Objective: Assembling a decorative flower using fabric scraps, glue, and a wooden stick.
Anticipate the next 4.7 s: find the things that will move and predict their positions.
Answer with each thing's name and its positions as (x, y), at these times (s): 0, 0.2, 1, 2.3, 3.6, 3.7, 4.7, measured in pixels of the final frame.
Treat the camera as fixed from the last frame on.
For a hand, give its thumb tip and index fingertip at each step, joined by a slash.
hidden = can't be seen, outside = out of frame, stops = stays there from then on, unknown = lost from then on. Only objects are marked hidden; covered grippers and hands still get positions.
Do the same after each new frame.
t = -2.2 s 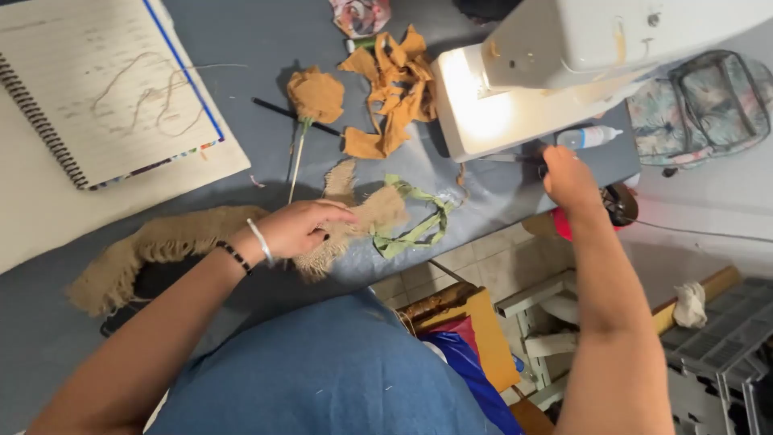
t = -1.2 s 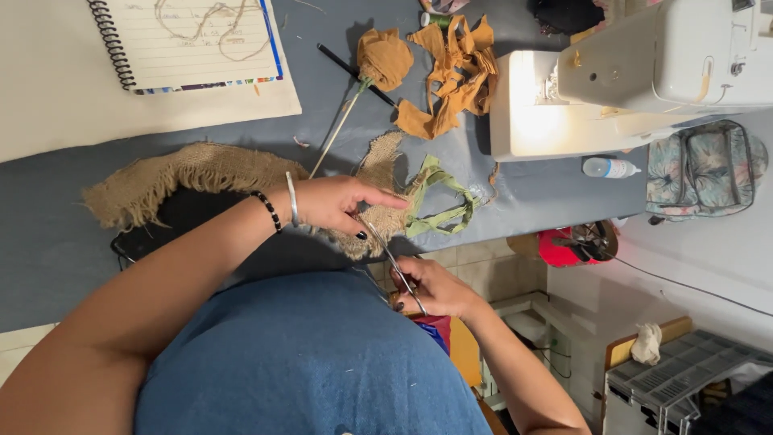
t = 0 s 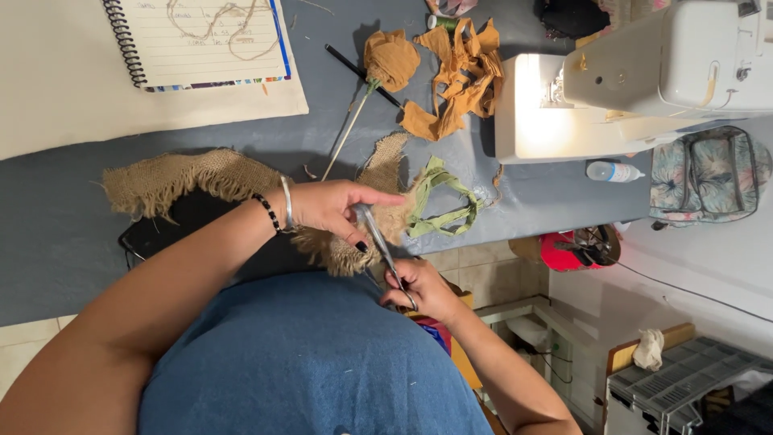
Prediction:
metal scissors: (389, 259) (395, 259) (472, 194) stops
short burlap piece: (393, 221) (393, 219) (356, 211) (440, 156) (403, 164) (398, 165) (420, 152)
orange fabric flower on a stick: (390, 62) (390, 62) (390, 62) (437, 73) (389, 109) (395, 107) (389, 108)
left hand: (363, 251)/(396, 203) (366, 258)/(403, 205) (343, 205)/(359, 171) (393, 154)/(410, 149) (367, 160)/(357, 118) (377, 160)/(360, 114) (365, 156)/(356, 117)
right hand: (377, 297)/(395, 291) (385, 303)/(397, 287) (373, 206)/(375, 196) (449, 134)/(442, 117) (385, 165)/(385, 130) (391, 155)/(391, 124) (419, 142)/(434, 117)

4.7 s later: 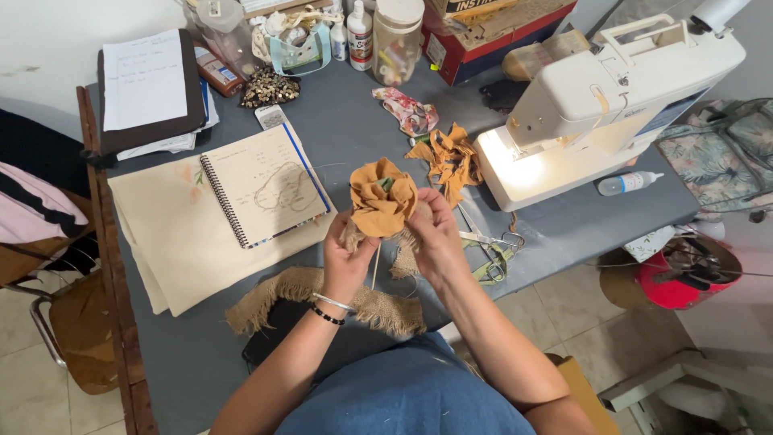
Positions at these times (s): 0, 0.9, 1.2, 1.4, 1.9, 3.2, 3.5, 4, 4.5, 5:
short burlap piece: (413, 217) (399, 214) (392, 212) (384, 216) (365, 216) (369, 206) (366, 206) (356, 214) (342, 189) (341, 198)
orange fabric flower on a stick: (382, 198) (368, 189) (357, 188) (355, 185) (361, 176) (349, 171) (356, 164) (356, 160) (325, 126) (318, 141)
left hand: (379, 233)/(364, 211) (373, 220)/(370, 213) (369, 217)/(360, 211) (365, 213)/(353, 207) (369, 212)/(356, 207) (356, 195)/(357, 196) (352, 198)/(351, 197) (360, 205)/(348, 183) (331, 170)/(298, 174) (331, 183)/(305, 187)
right hand: (406, 210)/(415, 192) (377, 220)/(398, 189) (380, 213)/(389, 195) (390, 210)/(391, 199) (371, 213)/(377, 205) (369, 212)/(368, 223) (373, 208)/(369, 220) (372, 199)/(370, 212) (348, 208)/(343, 206) (341, 219)/(337, 216)

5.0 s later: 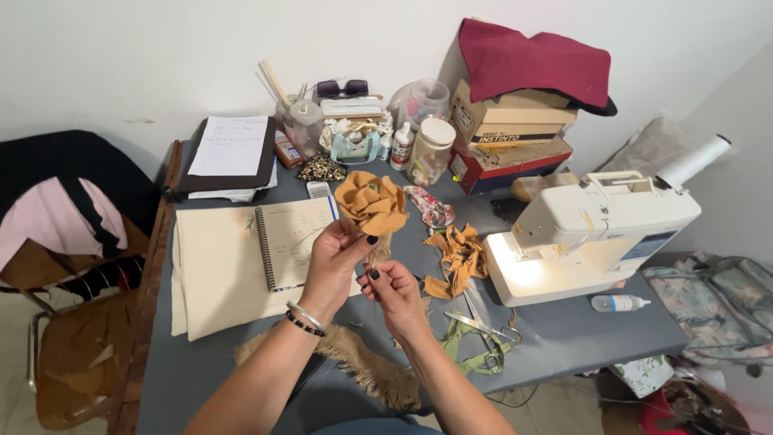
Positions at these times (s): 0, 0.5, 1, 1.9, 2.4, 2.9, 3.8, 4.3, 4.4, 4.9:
short burlap piece: (379, 249) (368, 264) (368, 266) (354, 270) (358, 264) (359, 257) (369, 240) (352, 260) (351, 259) (368, 245)
orange fabric flower on a stick: (371, 204) (351, 221) (363, 222) (344, 224) (348, 218) (350, 218) (347, 206) (350, 218) (349, 216) (340, 221)
left hand: (381, 231)/(360, 231) (365, 252)/(354, 215) (361, 249)/(352, 216) (344, 244)/(353, 240) (347, 244)/(352, 223) (353, 239)/(350, 219) (360, 259)/(351, 241) (340, 239)/(334, 230) (341, 241)/(340, 235) (356, 253)/(358, 243)
right hand: (372, 270)/(368, 268) (391, 255)/(404, 246) (396, 240)/(398, 242) (384, 257)/(385, 260) (373, 271)/(381, 265) (348, 289)/(347, 287) (355, 248)/(356, 251) (350, 254)/(352, 257) (351, 253)/(353, 256) (349, 260)/(360, 263)

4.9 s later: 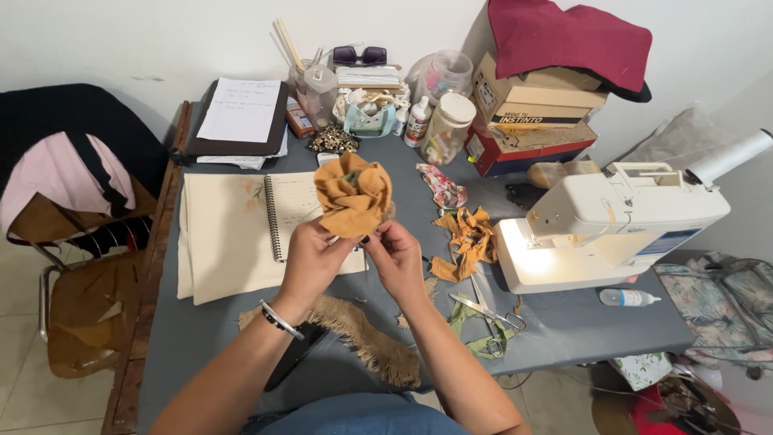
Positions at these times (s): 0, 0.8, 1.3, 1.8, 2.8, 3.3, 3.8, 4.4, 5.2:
short burlap piece: (382, 222) (375, 203) (371, 191) (373, 190) (356, 179) (352, 189) (359, 186) (374, 204) (395, 258)
orange fabric flower on a stick: (354, 196) (357, 177) (344, 160) (342, 173) (340, 144) (340, 149) (366, 161) (386, 176) (414, 235)
left hand: (369, 229)/(372, 219) (370, 218)/(365, 224) (358, 198)/(356, 180) (362, 204)/(352, 172) (348, 183)/(347, 181) (356, 185)/(351, 183) (367, 202)/(356, 196) (370, 216)/(366, 211) (392, 269)/(389, 250)
right hand: (360, 237)/(371, 240) (358, 233)/(358, 235) (348, 231)/(348, 220) (360, 214)/(367, 198) (339, 240)/(339, 238) (343, 235)/(345, 224) (374, 201)/(379, 189) (386, 195)/(384, 194) (406, 264)/(412, 264)

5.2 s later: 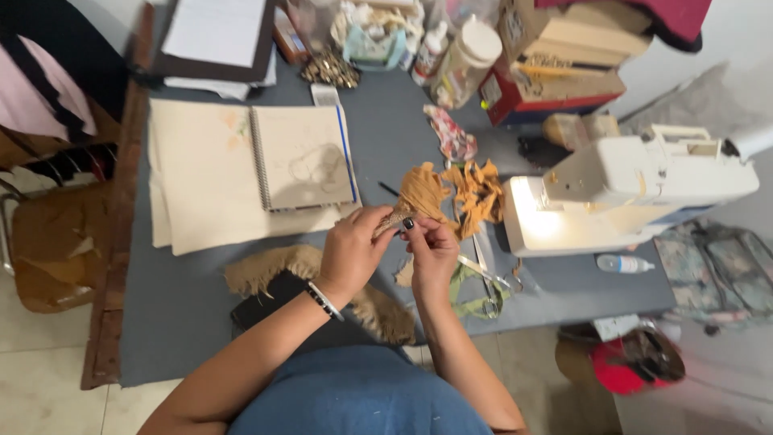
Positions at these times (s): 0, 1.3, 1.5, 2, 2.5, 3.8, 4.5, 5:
short burlap piece: (399, 216) (402, 284) (393, 280) (398, 279) (403, 283) (396, 262) (408, 268) (403, 265)
orange fabric flower on a stick: (423, 192) (405, 253) (405, 250) (404, 243) (402, 254) (413, 241) (406, 239) (396, 232)
left hand: (395, 229)/(394, 209) (367, 282)/(367, 259) (368, 281)/(369, 262) (370, 280)/(372, 262) (382, 290)/(384, 277) (386, 259)/(382, 252) (403, 269)/(395, 264) (396, 261)/(380, 263)
right hand: (410, 223)/(416, 223) (416, 280)/(415, 283) (406, 290)/(413, 274) (405, 281)/(403, 273) (402, 274)/(401, 268) (401, 264)/(406, 250) (395, 270)/(403, 247) (401, 275)/(408, 250)

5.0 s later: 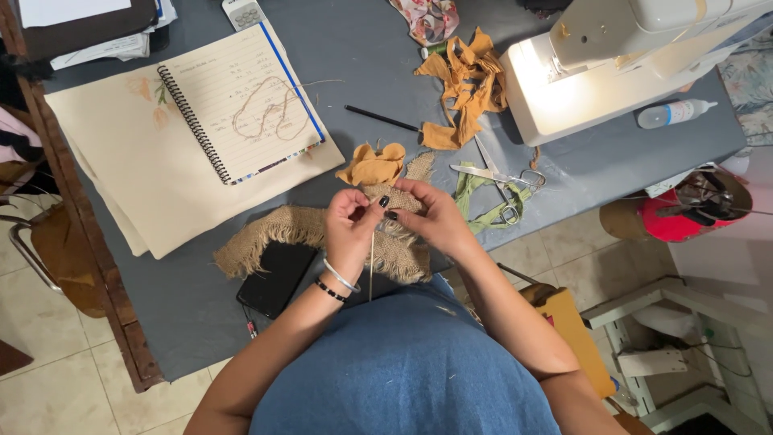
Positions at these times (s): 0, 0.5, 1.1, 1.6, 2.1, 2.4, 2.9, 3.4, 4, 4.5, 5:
short burlap piece: (393, 202) (383, 192) (364, 185) (370, 184) (382, 186) (379, 186) (370, 191) (359, 186) (363, 172) (368, 176) (357, 157)
orange fabric flower on a stick: (373, 167) (374, 158) (372, 142) (357, 137) (383, 133) (374, 131) (347, 141) (328, 128) (353, 98) (369, 99) (351, 91)
left hand: (382, 200)/(366, 207) (373, 196)/(365, 194) (359, 187)/(358, 174) (362, 185)/(357, 179) (360, 178)/(359, 171) (361, 178)/(342, 176) (371, 192)/(367, 178) (345, 176)/(355, 160) (345, 161)/(351, 134) (351, 164)/(360, 148) (361, 172)/(361, 142)
right hand: (393, 214)/(394, 182) (384, 207)/(388, 201) (382, 217)/(375, 196) (379, 196)/(376, 188) (395, 183)/(394, 189) (394, 178)/(392, 179) (373, 188)/(382, 149) (364, 170)/(366, 170) (374, 146)/(374, 150) (373, 167)/(373, 160) (377, 163)/(379, 143)

